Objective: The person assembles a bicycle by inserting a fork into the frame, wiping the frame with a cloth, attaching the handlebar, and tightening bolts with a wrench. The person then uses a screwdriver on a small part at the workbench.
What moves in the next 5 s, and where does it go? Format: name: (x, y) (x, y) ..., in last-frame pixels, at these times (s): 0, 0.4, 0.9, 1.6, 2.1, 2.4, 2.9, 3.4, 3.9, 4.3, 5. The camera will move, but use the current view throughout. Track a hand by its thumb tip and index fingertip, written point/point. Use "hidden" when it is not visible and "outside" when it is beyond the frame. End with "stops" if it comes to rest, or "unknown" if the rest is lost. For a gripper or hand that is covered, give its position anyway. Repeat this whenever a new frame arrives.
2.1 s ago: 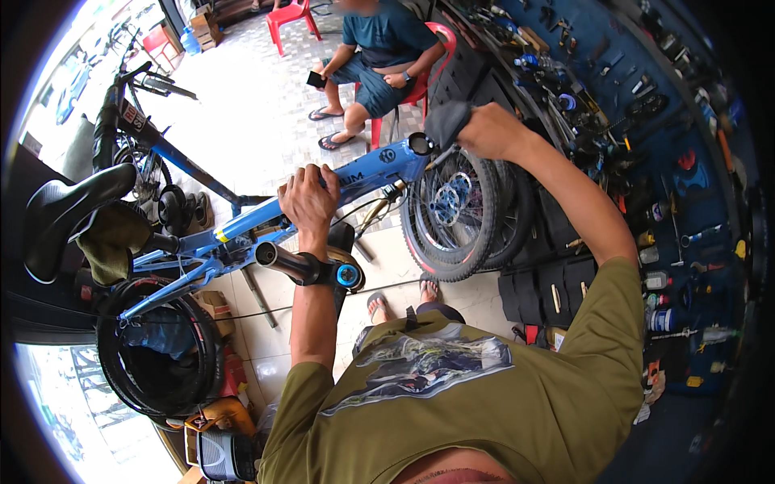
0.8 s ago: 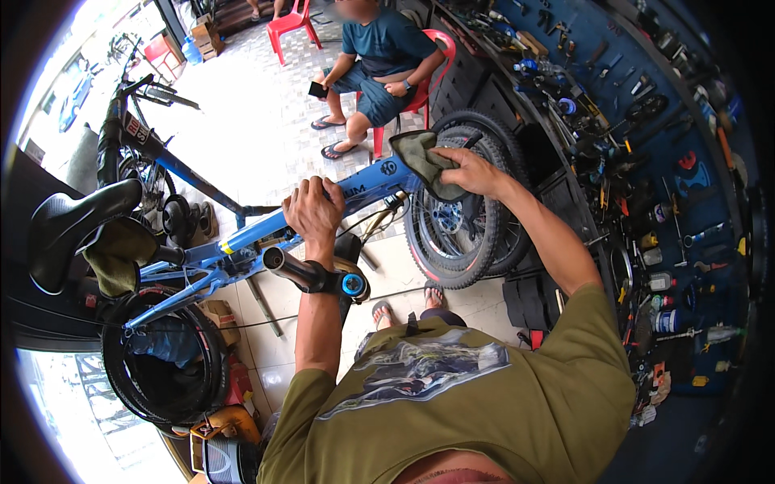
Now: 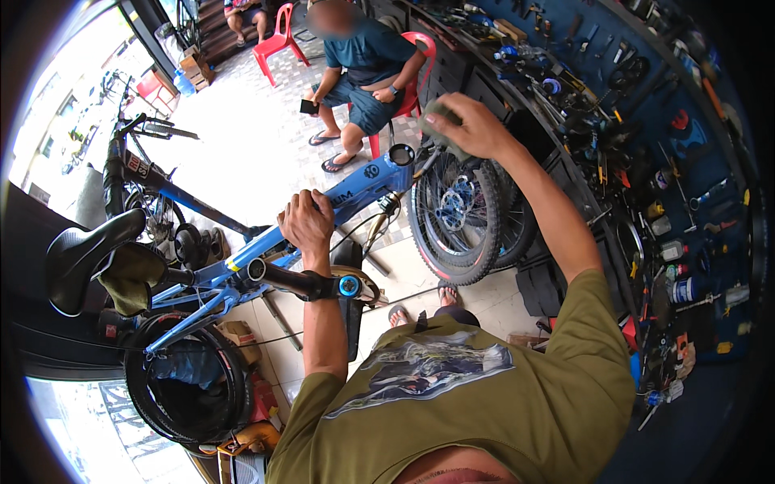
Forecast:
olive green cloth: (441, 126) (402, 153) (433, 171) (410, 156) (412, 120) (406, 151) (410, 163) (408, 157) (407, 158) (407, 161) (423, 166)
right hand: (432, 122)/(436, 111) (401, 156)/(395, 144) (415, 154)/(427, 154) (421, 160)/(403, 152) (436, 131)/(419, 130) (423, 163)/(416, 158) (416, 176)/(414, 156) (423, 164)/(411, 154) (418, 167)/(419, 161) (415, 176)/(416, 159) (428, 171)/(410, 154)

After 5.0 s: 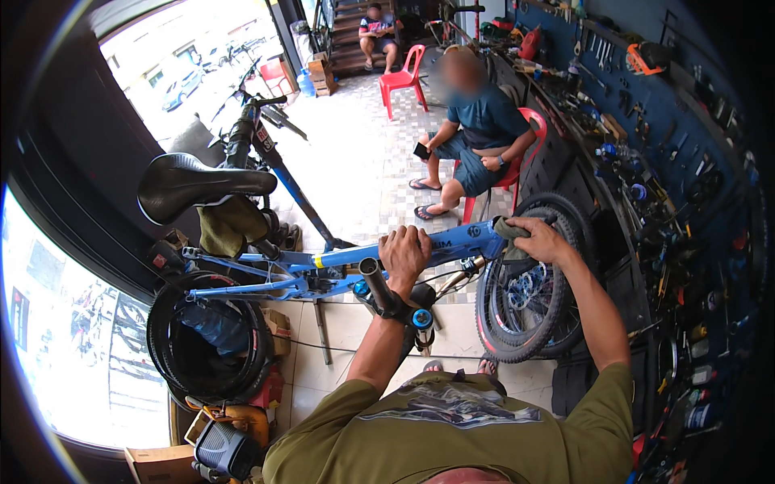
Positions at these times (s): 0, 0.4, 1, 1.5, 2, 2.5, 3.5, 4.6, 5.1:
olive green cloth: (513, 237) (513, 222) (509, 228) (509, 220) (508, 219) (501, 218) (476, 279) (463, 267) (463, 271)
right hand: (516, 243)/(505, 224) (527, 230)/(510, 220) (519, 237)/(504, 225) (519, 230)/(505, 221) (519, 229)/(505, 219) (510, 233)/(498, 220) (474, 274)/(476, 262) (471, 258)/(465, 249) (469, 261)/(469, 249)

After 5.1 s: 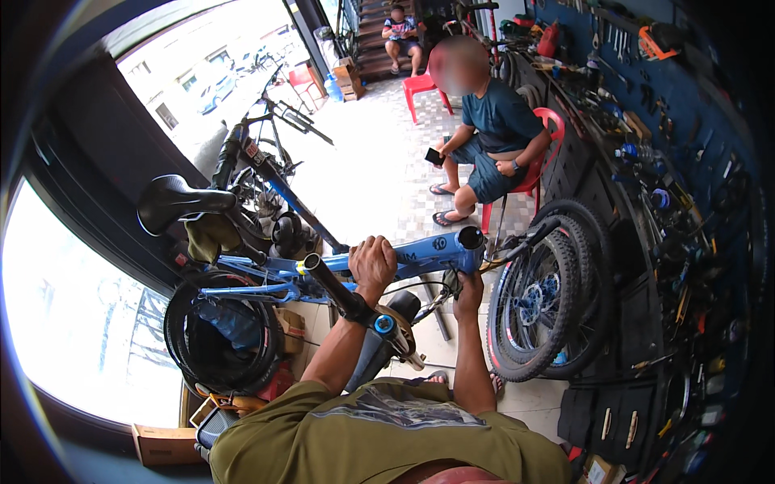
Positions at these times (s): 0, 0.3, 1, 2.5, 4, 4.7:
suspension fork with blue caps: (381, 324) (381, 325) (395, 321) stops
left hand: (387, 242)/(385, 249) (387, 239)/(384, 247) (435, 234)/(418, 241) stops
right hand: (459, 274)/(460, 261) (457, 278)/(457, 265) (463, 275)/(460, 258) (475, 274)/(469, 256) stops

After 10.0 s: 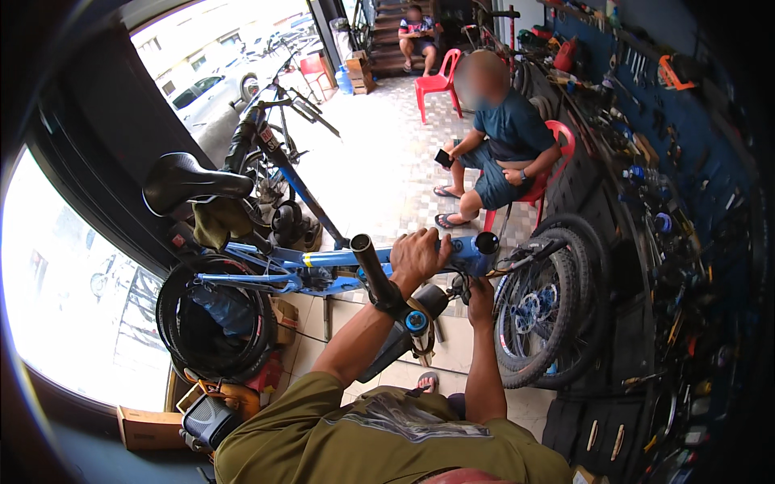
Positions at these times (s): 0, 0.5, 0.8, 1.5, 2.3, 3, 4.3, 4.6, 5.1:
olive green cloth: (461, 288) (470, 292) (464, 288) (469, 289) (462, 283) (463, 287) (464, 289) (470, 287) (484, 293)
right hand: (468, 279)/(464, 275) (480, 281)/(475, 261) (476, 274)/(471, 258) (480, 274)/(476, 256) (477, 265)/(469, 256) (472, 275)/(471, 265) (474, 279)/(468, 261) (480, 274)/(474, 257) (486, 290)/(484, 274)

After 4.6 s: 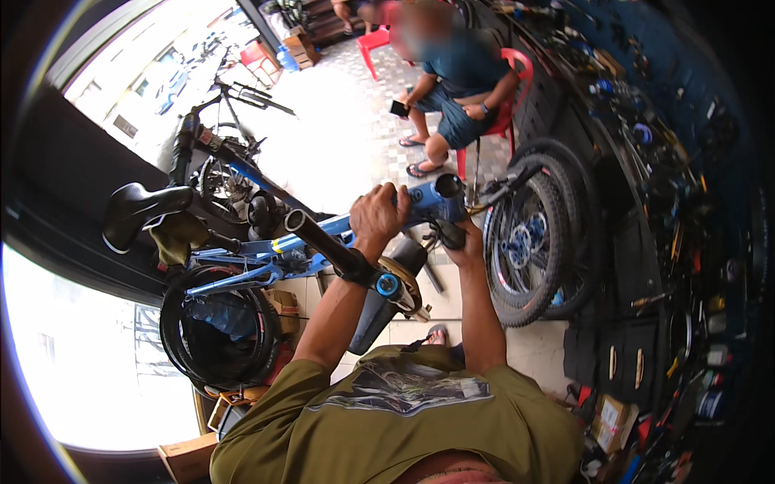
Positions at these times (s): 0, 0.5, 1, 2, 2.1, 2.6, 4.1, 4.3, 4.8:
olive green cloth: (449, 234) (465, 237) (443, 240) (455, 240) (450, 242) (507, 295) hidden hidden hidden
suspension fork with blue caps: (381, 283) (383, 281) (383, 283) (387, 284) (385, 285) (382, 287) (440, 369) (414, 369) (380, 373)
left hand: (403, 189)/(391, 200) (401, 187)/(390, 199) (402, 189)/(392, 200) (405, 189)/(393, 199) (402, 190)/(391, 201) (398, 187)/(388, 200) (443, 271)/(440, 267) (419, 293)/(423, 292) (338, 363)/(372, 362)
right hand: (457, 218)/(447, 201) (467, 233)/(462, 217) (445, 228)/(436, 207) (459, 227)/(451, 209) (457, 229)/(449, 209) (513, 283)/(511, 277) (444, 404)/(433, 373) (411, 402)/(405, 376) (419, 407)/(403, 379)

